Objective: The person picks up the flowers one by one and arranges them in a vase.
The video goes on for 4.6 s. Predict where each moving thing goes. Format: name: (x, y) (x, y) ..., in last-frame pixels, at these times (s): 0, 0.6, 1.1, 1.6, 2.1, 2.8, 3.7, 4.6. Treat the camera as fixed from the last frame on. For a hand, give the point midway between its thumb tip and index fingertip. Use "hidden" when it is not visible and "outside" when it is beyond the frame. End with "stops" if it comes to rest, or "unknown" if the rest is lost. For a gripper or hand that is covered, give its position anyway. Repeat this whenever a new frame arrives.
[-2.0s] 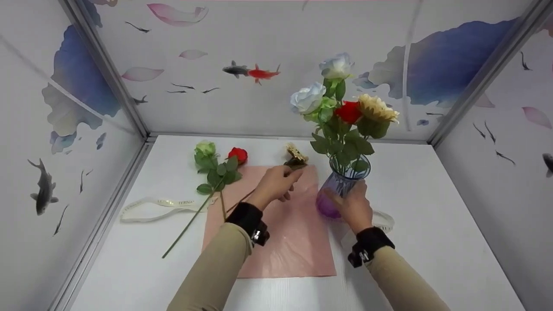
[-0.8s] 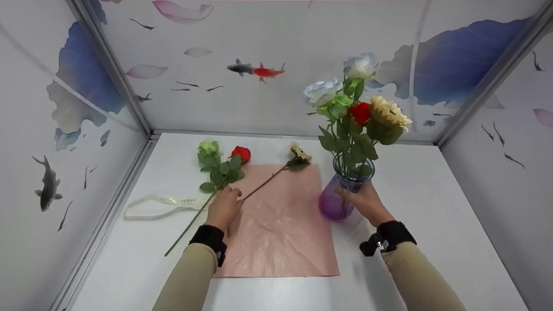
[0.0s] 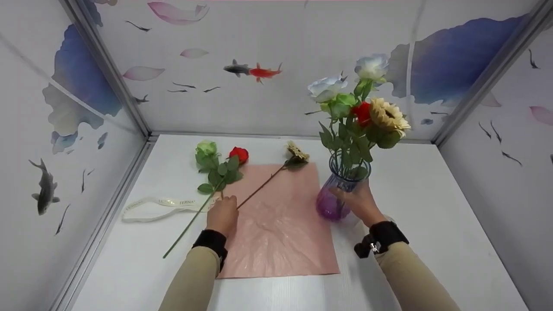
yellow sunflower: (295, 156) (295, 157) (296, 160) (294, 174) (290, 185) (277, 193) stops
left hand: (241, 209) (239, 214) (234, 212) (220, 219) (211, 233) (196, 241) (236, 217) (261, 207)

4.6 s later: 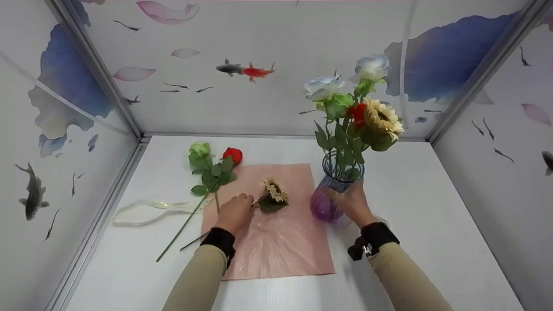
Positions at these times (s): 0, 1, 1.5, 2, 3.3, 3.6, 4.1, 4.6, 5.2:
yellow sunflower: (273, 195) (268, 177) (268, 152) (247, 132) (190, 115) (184, 116) (184, 118) (202, 118) (234, 126)
left hand: (256, 208) (248, 194) (248, 173) (251, 162) (245, 139) (243, 136) (245, 135) (259, 136) (282, 145)

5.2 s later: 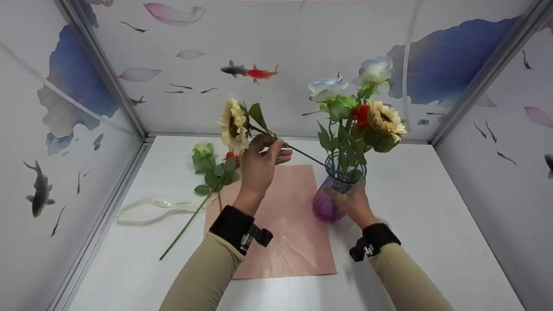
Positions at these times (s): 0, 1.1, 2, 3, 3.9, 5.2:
yellow sunflower: (239, 126) (259, 139) (288, 135) (309, 114) stops
left hand: (286, 145) (304, 152) (321, 155) (332, 149) (316, 165) (222, 189)

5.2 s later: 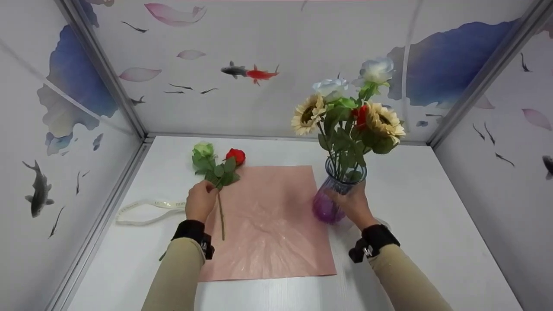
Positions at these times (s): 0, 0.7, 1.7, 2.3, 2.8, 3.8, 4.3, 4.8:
red rose with leafy stem: (224, 172) (224, 172) (224, 171) (225, 174) (220, 180) (223, 179) (228, 179) (237, 171)
left hand: (222, 189) (218, 199) (214, 197) (216, 202) (216, 208) (215, 201) (217, 193) (222, 184)

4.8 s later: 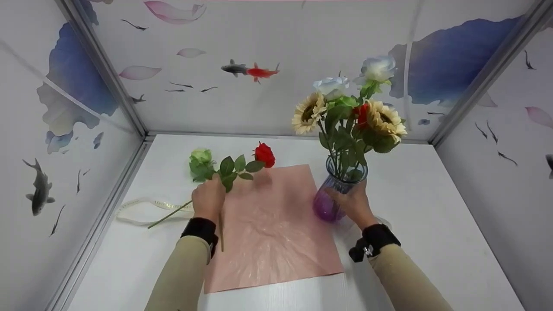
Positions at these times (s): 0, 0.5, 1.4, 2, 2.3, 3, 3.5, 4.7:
red rose with leafy stem: (237, 170) (245, 154) (256, 132) (238, 124) (233, 125) (218, 129) (212, 131) (230, 125)
left hand: (223, 183) (233, 169) (249, 150) (257, 147) (258, 147) (255, 144) (250, 142) (267, 138)

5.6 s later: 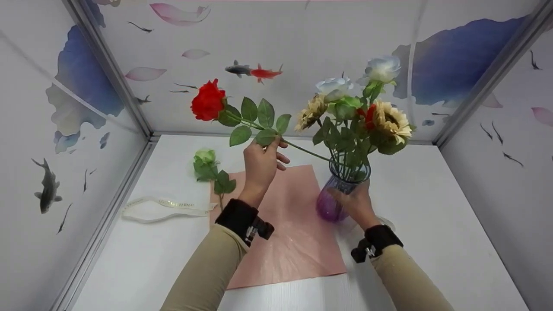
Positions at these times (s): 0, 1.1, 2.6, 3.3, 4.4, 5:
red rose with leafy stem: (253, 125) (262, 127) (281, 125) (292, 127) (307, 136) (314, 136)
left hand: (286, 139) (299, 143) (311, 144) (322, 148) (333, 163) (336, 160)

